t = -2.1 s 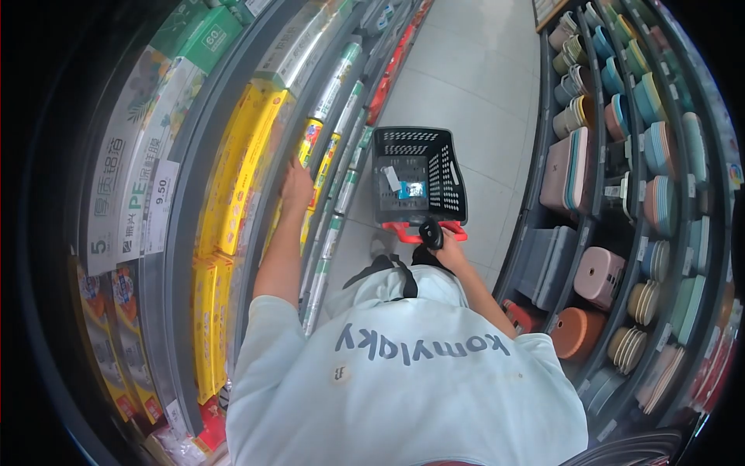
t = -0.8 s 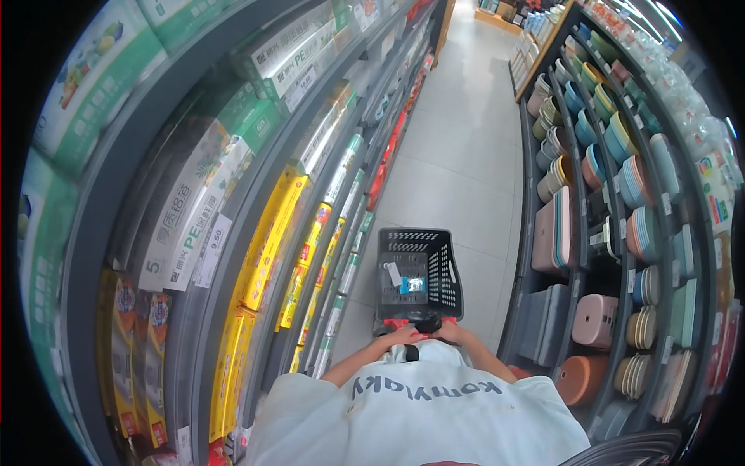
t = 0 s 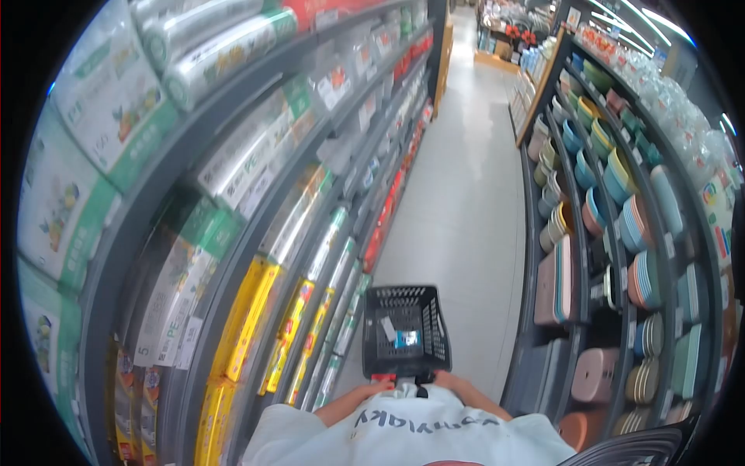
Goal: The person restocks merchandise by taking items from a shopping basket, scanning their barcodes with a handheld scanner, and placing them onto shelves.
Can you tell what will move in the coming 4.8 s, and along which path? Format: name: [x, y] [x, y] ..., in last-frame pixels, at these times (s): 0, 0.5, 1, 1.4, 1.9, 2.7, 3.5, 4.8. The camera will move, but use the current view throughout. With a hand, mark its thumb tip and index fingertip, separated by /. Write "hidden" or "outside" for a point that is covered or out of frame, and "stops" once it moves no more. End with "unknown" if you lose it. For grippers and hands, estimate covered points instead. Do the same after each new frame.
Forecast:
black shopping basket with red handle: [405, 331] [454, 292] [483, 260] [475, 221] [460, 167] [467, 133] [465, 110] [463, 87]
black handheld barcode scanner: [425, 377] [465, 339] [487, 308] [490, 264] [481, 208] [482, 164] hidden [490, 101]
left hand: [395, 392]/[396, 391] [439, 345]/[434, 345] [457, 320]/[448, 318] [456, 278]/[451, 279] [447, 211]/[444, 213] [523, 39]/[532, 41] [494, 107]/[493, 109] [433, 125]/[428, 125]
right hand: [425, 386]/[431, 381] [473, 347]/[474, 345] [487, 318]/[492, 314] [485, 272]/[490, 266] [472, 210]/[478, 211] [479, 168]/[478, 168] [482, 139]/[482, 137] [485, 101]/[485, 103]

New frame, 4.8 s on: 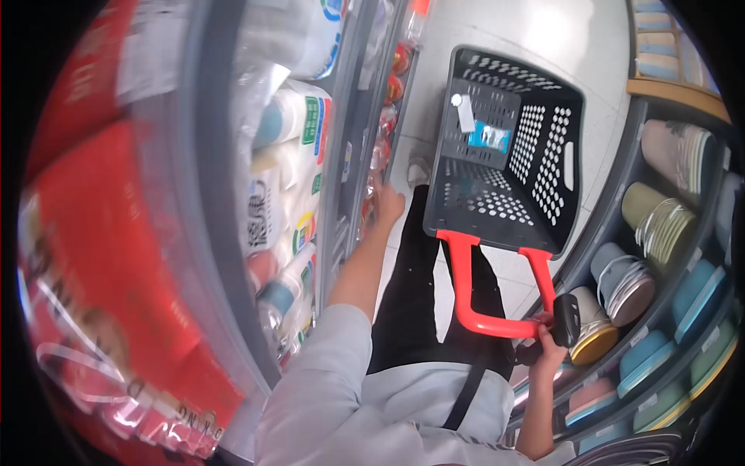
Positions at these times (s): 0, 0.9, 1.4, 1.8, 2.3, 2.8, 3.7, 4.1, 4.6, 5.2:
black shopping basket with red handle: [505, 157] [519, 114] [575, 148] [718, 273] stops
black handheld barcode scanner: [566, 319] [571, 303] [549, 269] [654, 271] hidden hidden hidden hidden hidden hidden
clear pack of plastic bowls with red label: hidden [400, 194] [374, 265] hidden hidden hidden outside outside outside [618, 433]
left hand: [398, 192]/[387, 179] [402, 208]/[390, 198] [388, 316]/[359, 284] unknown
right hand: [541, 329]/[544, 317] [547, 312]/[550, 303] [532, 290]/[530, 293] [623, 307]/[617, 279] unknown

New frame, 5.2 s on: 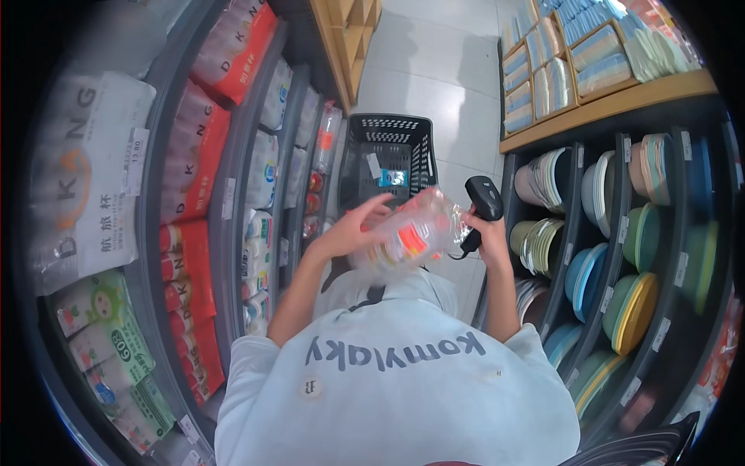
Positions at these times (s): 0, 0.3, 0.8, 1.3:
black shopping basket with red handle: [389, 161] [389, 161] [378, 171] [383, 180]
black handheld barcode scanner: [483, 200] [450, 209] [426, 198] [401, 221]
clear pack of plastic bowls with red label: [410, 234] [403, 194] [400, 193] [376, 183]
left hand: [388, 245]/[389, 200] [379, 250]/[372, 219] [373, 258]/[366, 230] [380, 249]/[368, 237]
right hand: [464, 217]/[471, 211] [437, 204]/[434, 203] [412, 198]/[411, 196] [396, 235]/[396, 234]

